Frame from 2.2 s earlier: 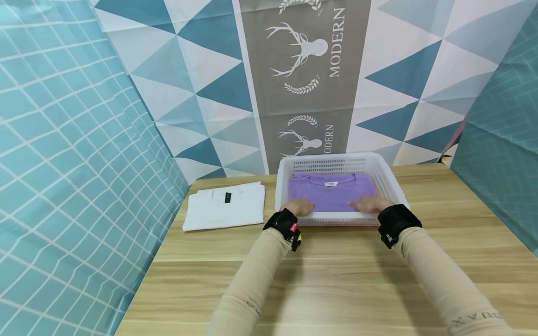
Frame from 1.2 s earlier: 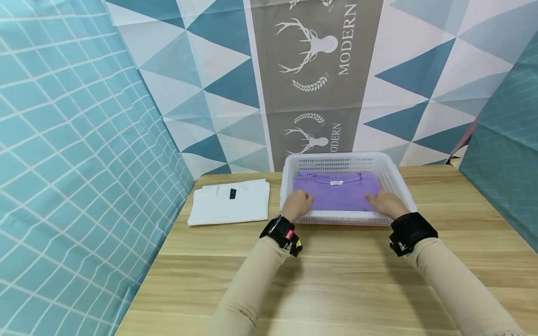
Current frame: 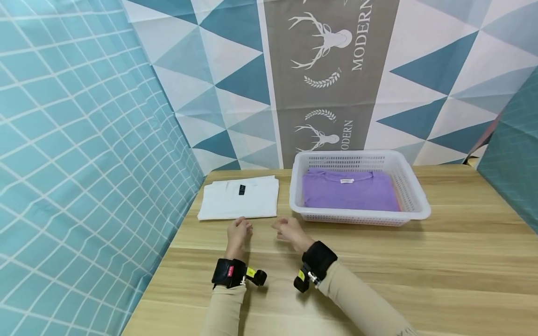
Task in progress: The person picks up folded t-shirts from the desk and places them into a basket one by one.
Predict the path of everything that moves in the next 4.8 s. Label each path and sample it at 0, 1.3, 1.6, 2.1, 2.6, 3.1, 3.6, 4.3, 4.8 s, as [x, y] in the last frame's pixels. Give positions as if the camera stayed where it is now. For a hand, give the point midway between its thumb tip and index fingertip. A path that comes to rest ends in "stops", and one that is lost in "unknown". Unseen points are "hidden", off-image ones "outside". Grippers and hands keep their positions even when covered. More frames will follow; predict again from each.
folded white t-shirt: [240, 199] [242, 204] [246, 216] [247, 228] [249, 229] [258, 243] [265, 257] [289, 269] [325, 277]
left hand: [241, 221] [249, 223] [251, 239] [235, 249] [198, 246] [204, 266] [210, 262] [234, 270] [264, 274]
right hand: [269, 224] [272, 222] [277, 240] [283, 244] [285, 242] [300, 258] [305, 258] [333, 272] [368, 280]

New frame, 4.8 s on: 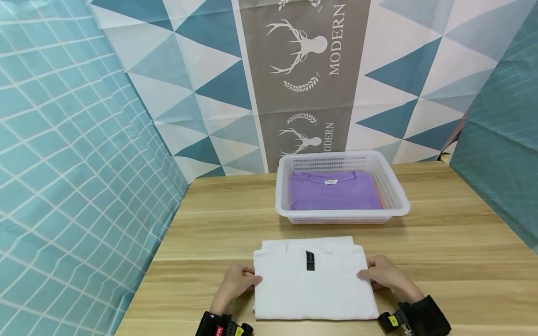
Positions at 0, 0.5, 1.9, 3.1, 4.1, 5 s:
folded white t-shirt: [313, 279] [314, 280] [313, 279] [317, 263] [328, 236] [341, 196]
left hand: [252, 280] [253, 266] [261, 258] [262, 251] [271, 228] [279, 190]
right hand: [355, 279] [356, 269] [348, 257] [358, 247] [374, 224] [392, 182]

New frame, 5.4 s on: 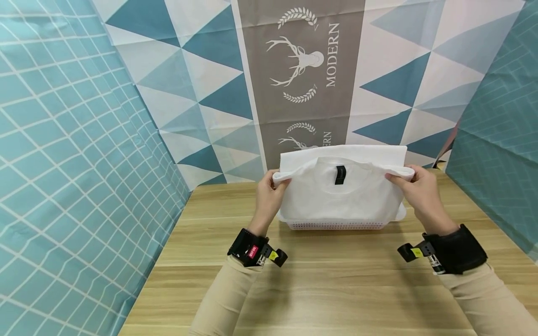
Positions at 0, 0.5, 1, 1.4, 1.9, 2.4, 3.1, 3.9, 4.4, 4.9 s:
folded white t-shirt: [340, 187] [343, 177] [338, 183] [338, 186] [336, 188] [335, 191] [332, 198] stops
left hand: [284, 176] [290, 168] [290, 173] [290, 177] [290, 181] [294, 184] [300, 191] [309, 210] [308, 211] unknown
right hand: [389, 173] [388, 160] [379, 170] [378, 172] [376, 175] [372, 180] [360, 189] [344, 208] [341, 211] unknown

